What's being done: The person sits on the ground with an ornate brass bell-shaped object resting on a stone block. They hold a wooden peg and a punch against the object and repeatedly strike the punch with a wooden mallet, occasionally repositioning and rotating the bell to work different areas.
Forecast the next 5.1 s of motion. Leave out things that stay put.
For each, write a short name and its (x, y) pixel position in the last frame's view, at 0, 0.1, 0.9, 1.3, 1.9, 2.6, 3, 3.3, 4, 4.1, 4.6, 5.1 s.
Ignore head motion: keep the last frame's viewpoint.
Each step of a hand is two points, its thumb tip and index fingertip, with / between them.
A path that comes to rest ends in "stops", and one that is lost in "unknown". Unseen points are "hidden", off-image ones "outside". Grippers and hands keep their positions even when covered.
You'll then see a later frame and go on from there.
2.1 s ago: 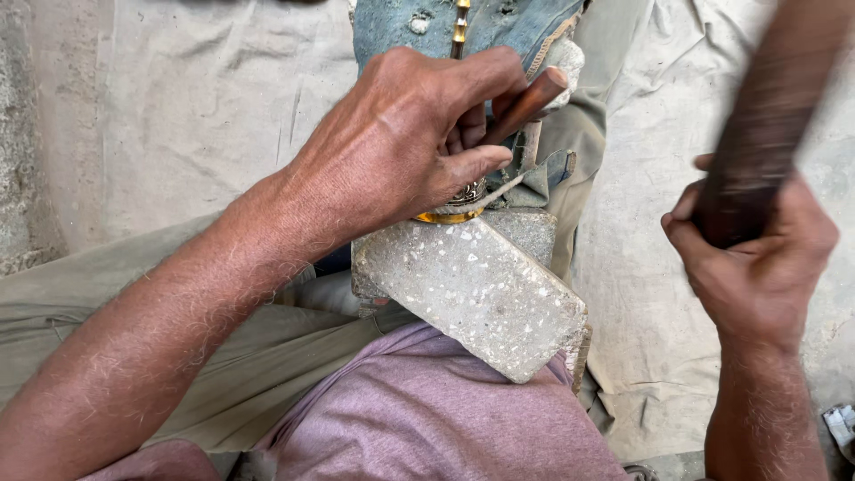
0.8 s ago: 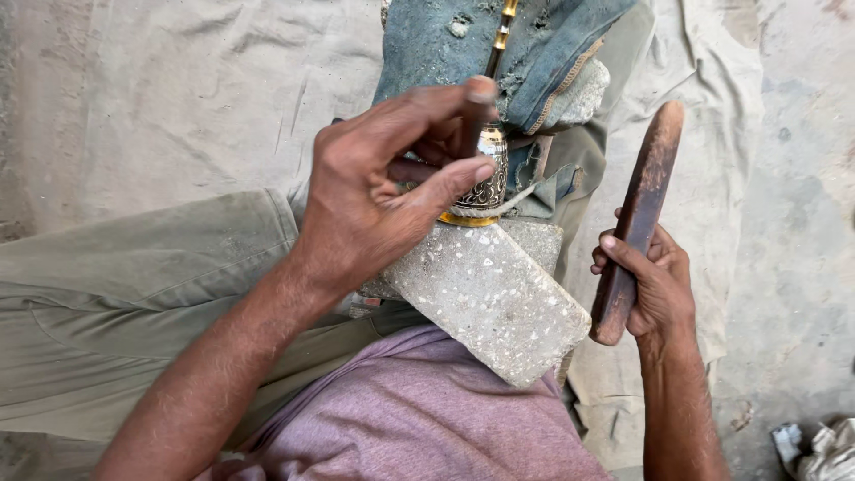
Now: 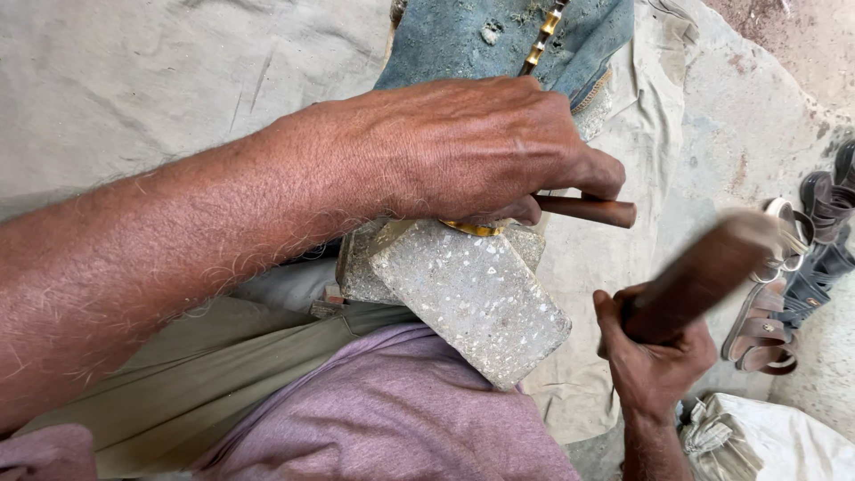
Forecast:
dark wooden mallet stick: (695, 281) (754, 325) (737, 310) (717, 294) (697, 318) (655, 295) (741, 347) (687, 318) (733, 314) (745, 336) (742, 349) (654, 270)
wooden-handled punch: (581, 208) (582, 214) (620, 204) (591, 213) (584, 235) (592, 229) (597, 224) (595, 222) (595, 218) stops
left hand: (530, 221)/(560, 183) (535, 218)/(574, 191) (590, 223)/(618, 196) (539, 231)/(578, 194) (524, 229)/(556, 211) (544, 230)/(568, 204) (547, 226)/(592, 206) (544, 224)/(582, 200) (542, 217)/(576, 193) (546, 221)/(582, 196) (541, 218)/(571, 192) (578, 222)/(614, 201)
right hand: (604, 299)/(624, 298) (616, 299)/(636, 298) (613, 293)/(639, 292) (584, 316)/(611, 304) (592, 330)/(607, 322) (602, 323)/(623, 317) (610, 316)/(627, 313) (598, 317)/(623, 310) (617, 311)/(643, 307) (609, 313)/(637, 306) (629, 311)/(651, 305) (585, 303)/(612, 281)

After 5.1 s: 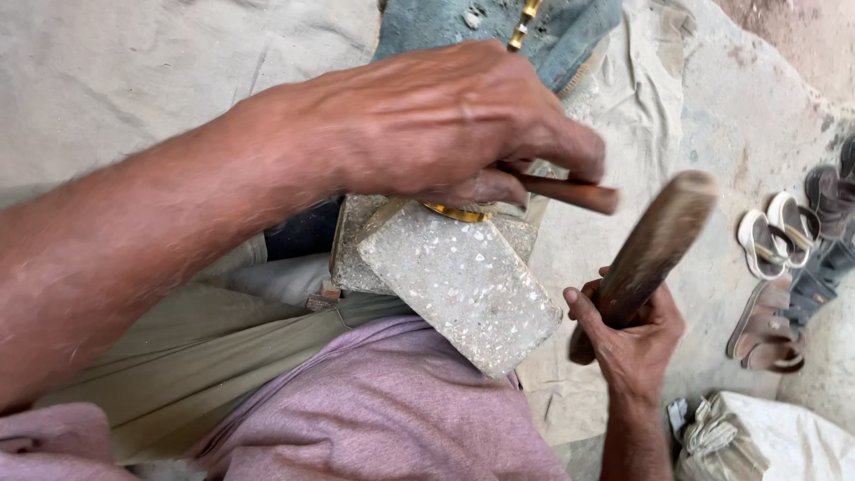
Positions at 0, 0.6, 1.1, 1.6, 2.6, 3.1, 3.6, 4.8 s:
dark wooden mallet stick: (645, 261) hidden hidden hidden hidden hidden (604, 222) (614, 241)
wooden-handled punch: (564, 191) (386, 218) (406, 198) (331, 198) (176, 199) (484, 96) (588, 154) (590, 194)
ornate bell-shaped brass goblet: (514, 44) (514, 44) (517, 103) (509, 95) (507, 69) stops
left hand: (546, 201)/(582, 177) (426, 221)/(422, 162) (475, 237)/(434, 167) (464, 228)/(437, 192) (157, 239)/(175, 182) (493, 151)/(492, 101) (560, 188)/(604, 135) (608, 194)/(558, 183)
right hand: (574, 296)/(602, 273) (559, 237)/(561, 220) (509, 213)/(488, 166) (494, 203)/(476, 159) (565, 277)/(584, 235) (498, 301)/(533, 240) (544, 276)/(562, 250) (570, 281)/(592, 260)

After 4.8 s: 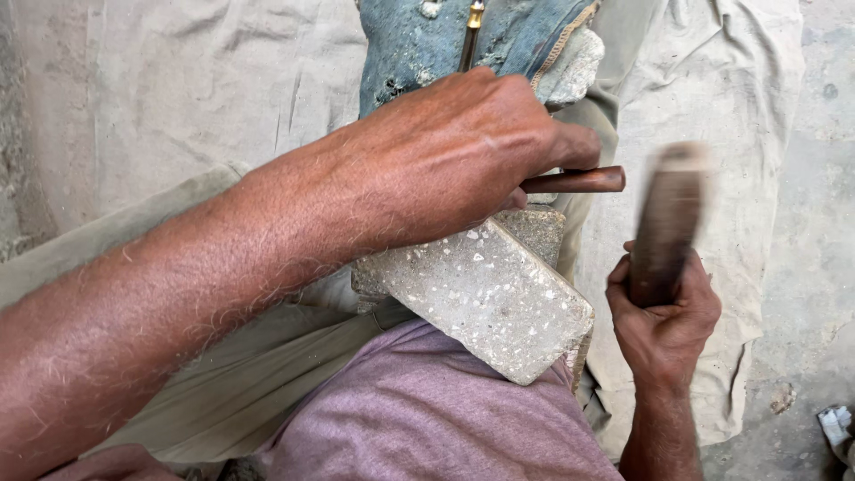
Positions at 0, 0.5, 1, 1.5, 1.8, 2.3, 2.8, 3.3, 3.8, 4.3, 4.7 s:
dark wooden mallet stick: (667, 224) (750, 249) (705, 197) (704, 197) (784, 245) (785, 230) (676, 210) (767, 227) (743, 264) (724, 229) (643, 232)
wooden-handled punch: (572, 182) (575, 167) (574, 160) (572, 154) (570, 155) (566, 166) (557, 178) (550, 185) (562, 188) (549, 184) (549, 201)
left hand: (591, 180)/(534, 173) (523, 164)/(564, 146) (544, 166)/(578, 133) (531, 175)/(584, 122) (525, 175)/(578, 126) (522, 189)/(570, 139) (511, 205)/(557, 155) (512, 218)/(572, 165) (524, 219)/(575, 167) (509, 215)/(566, 160) (505, 215)/(547, 181)
right hand: (614, 277)/(638, 251) (634, 266)/(670, 242) (650, 262)/(669, 235) (665, 251)/(686, 238) (667, 260)/(697, 238) (662, 258)/(687, 233) (650, 261)/(666, 242) (648, 263)/(669, 247) (624, 269)/(645, 260) (626, 272)/(647, 253) (612, 264)/(637, 245)

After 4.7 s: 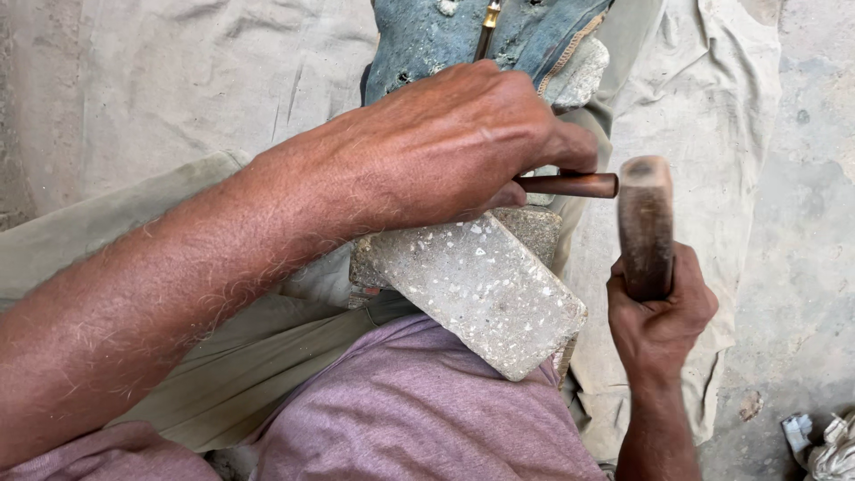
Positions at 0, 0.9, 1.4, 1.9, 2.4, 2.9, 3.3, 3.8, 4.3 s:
dark wooden mallet stick: (645, 227) (737, 244) (758, 118) outside (785, 95) (645, 139) outside outside outside
wooden-handled punch: (566, 184) (497, 117) (488, 118) (499, 129) (491, 124) (488, 125) (489, 121) (487, 110) (487, 112)
left hand: (522, 197)/(565, 166) (469, 177)/(513, 88) (469, 181)/(499, 79) (473, 185)/(520, 99) (467, 181)/(501, 86) (472, 180)/(513, 107) (470, 179)/(511, 104) (466, 160)/(498, 75) (463, 163)/(493, 71)
right hand: (614, 258)/(639, 240) (628, 276)/(689, 220) (723, 227)/(751, 200) (732, 224)/(769, 172) (739, 223)/(770, 180) (765, 231)/(798, 186) (766, 235)/(816, 178) (717, 213)/(750, 183) (730, 209)/(760, 175)

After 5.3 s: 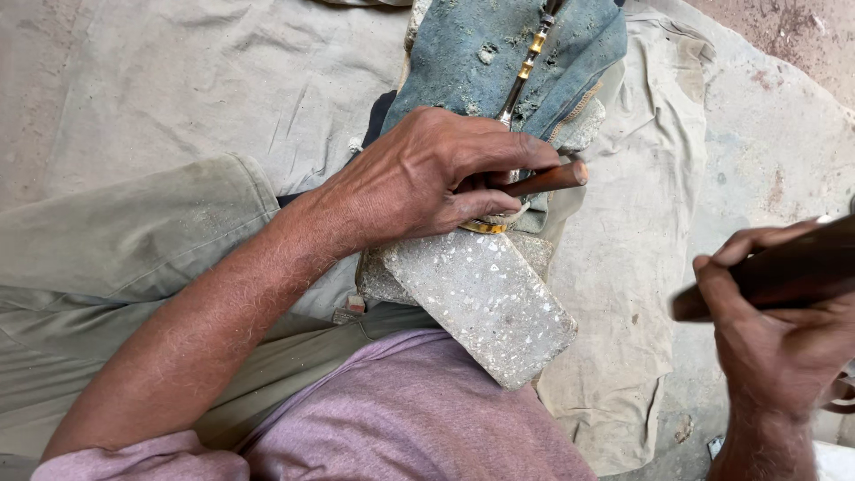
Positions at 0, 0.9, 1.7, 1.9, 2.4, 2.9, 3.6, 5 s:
dark wooden mallet stick: (782, 270) (805, 191) (707, 137) (665, 159) (817, 210) (702, 140) (781, 147) (774, 183)
wooden-handled punch: (545, 180) (555, 149) (562, 151) (563, 148) (563, 148) (558, 144) (555, 147) (551, 151)
left hand: (517, 218)/(559, 156) (534, 200)/(557, 132) (540, 200)/(565, 132) (542, 194)/(567, 125) (542, 190)/(562, 123) (538, 189)/(557, 121) (535, 190)/(550, 121) (531, 190)/(546, 128)
right hand: (702, 264)/(729, 242) (711, 225)/(749, 185) (711, 222)/(737, 195) (706, 219)/(724, 192) (729, 212)/(768, 173) (732, 222)/(760, 190) (739, 213)/(780, 177) (728, 230)/(753, 205)

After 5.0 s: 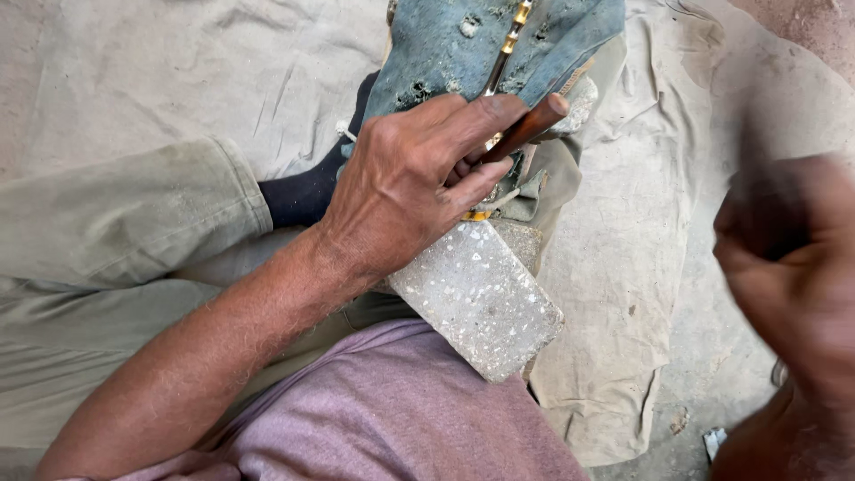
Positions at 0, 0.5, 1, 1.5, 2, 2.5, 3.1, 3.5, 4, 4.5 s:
dark wooden mallet stick: (764, 167) (805, 130) (785, 175) (764, 291) (720, 173) (701, 72) (743, 76) (692, 52) (622, 67) (614, 74)
wooden-handled punch: (525, 130) (522, 130) (544, 154) (546, 157) (490, 95) (458, 112) (471, 112) stops
left hand: (504, 173)/(519, 104) (507, 180)/(526, 103) (517, 193)/(546, 137) (516, 195)/(553, 135) (497, 152)/(502, 65) (494, 151)/(468, 104) (491, 152)/(476, 89) (490, 149)/(474, 82) stops
right hand: (715, 218)/(741, 190) (703, 224)/(737, 212) (674, 242)/(706, 221) (701, 252)/(753, 237) (625, 252)/(653, 221) (764, 161)/(800, 106) (781, 142)/(790, 58) (759, 153)/(752, 86) (751, 143)/(741, 92) (751, 137)/(741, 96)

